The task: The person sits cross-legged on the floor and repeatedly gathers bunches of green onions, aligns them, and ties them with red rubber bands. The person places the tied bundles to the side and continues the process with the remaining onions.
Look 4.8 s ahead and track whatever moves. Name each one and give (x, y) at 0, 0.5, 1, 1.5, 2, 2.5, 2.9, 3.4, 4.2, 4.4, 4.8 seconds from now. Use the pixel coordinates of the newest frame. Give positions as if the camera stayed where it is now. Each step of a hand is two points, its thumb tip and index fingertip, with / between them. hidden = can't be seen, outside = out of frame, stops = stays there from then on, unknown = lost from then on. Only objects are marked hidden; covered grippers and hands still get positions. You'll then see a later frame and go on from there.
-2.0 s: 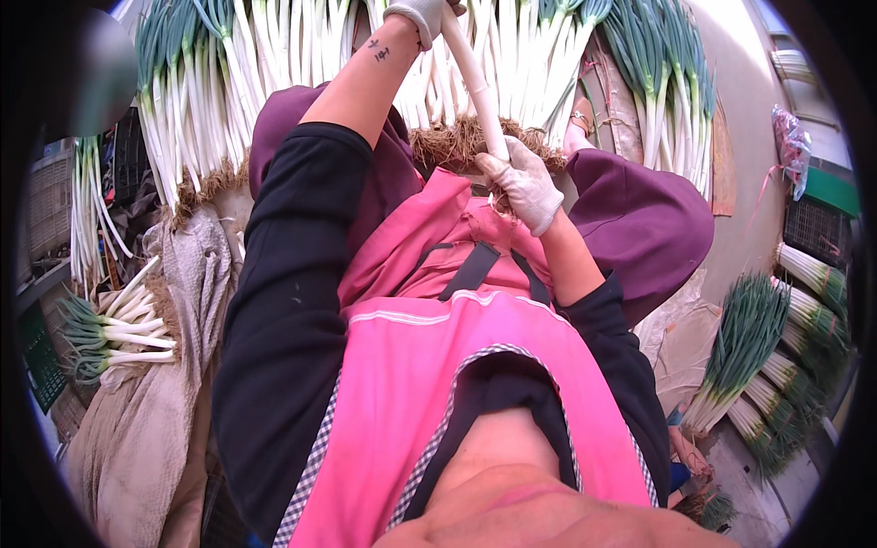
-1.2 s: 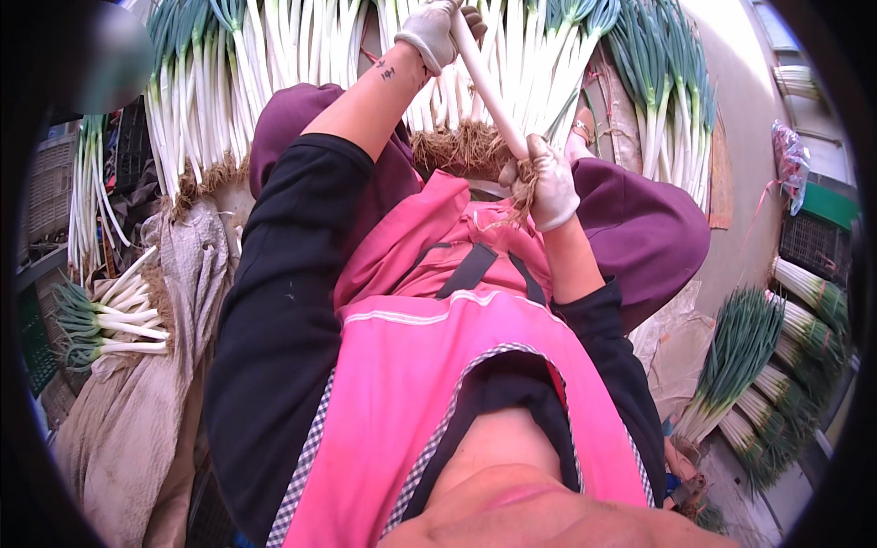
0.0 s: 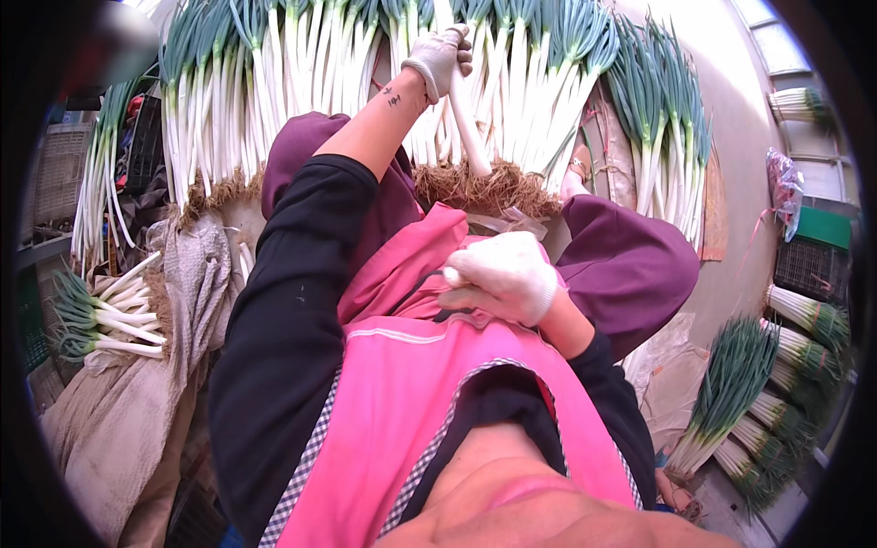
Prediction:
long green onion with thick white stalk: (451, 66) (501, 137) (440, 254) (551, 171) (695, 382) (557, 368) hidden hidden hidden hidden hidden
left hand: (473, 28)/(473, 40) (446, 206)/(434, 205) (409, 303)/(400, 298) (484, 243)/(483, 224) (658, 270)/(672, 261) (537, 146)/(535, 137) (475, 72)/(471, 71) (407, 88)/(398, 77) (468, 68)/(451, 68) (490, 43)/(499, 56) (469, 10)/(469, 10)
right hand: (468, 267)/(476, 254) (660, 107)/(606, 83) (634, 122)/(635, 127) (579, 181)/(551, 149) (689, 445)/(687, 436) (563, 401)/(561, 392) (698, 315)/(694, 303) (488, 137)/(493, 132) (476, 136)/(473, 134) (494, 147)/(469, 159) (471, 201)/(475, 192)

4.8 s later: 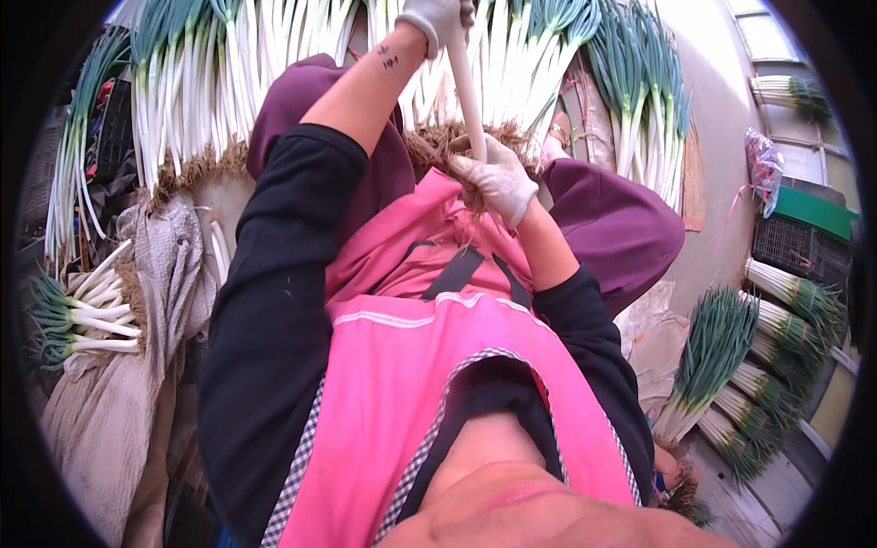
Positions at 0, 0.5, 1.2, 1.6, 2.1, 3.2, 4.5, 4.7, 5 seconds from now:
long green onion with brown roots: (455, 41) (435, 32) (423, 22) (424, 44) outside (368, 150) hidden hidden hidden
left hand: outside outside outside outside outside (358, 201)/(356, 198) (411, 50)/(404, 41) (391, 60)/(386, 48) (379, 58)/(373, 46)
right hand: (452, 158)/(455, 149) (489, 136)/(468, 143) (506, 149)/(475, 166) (486, 157)/(476, 160) (474, 162)/(489, 146) (504, 173)/(512, 138) (706, 198)/(698, 177) (508, 87)/(505, 84) (443, 110)/(461, 99)

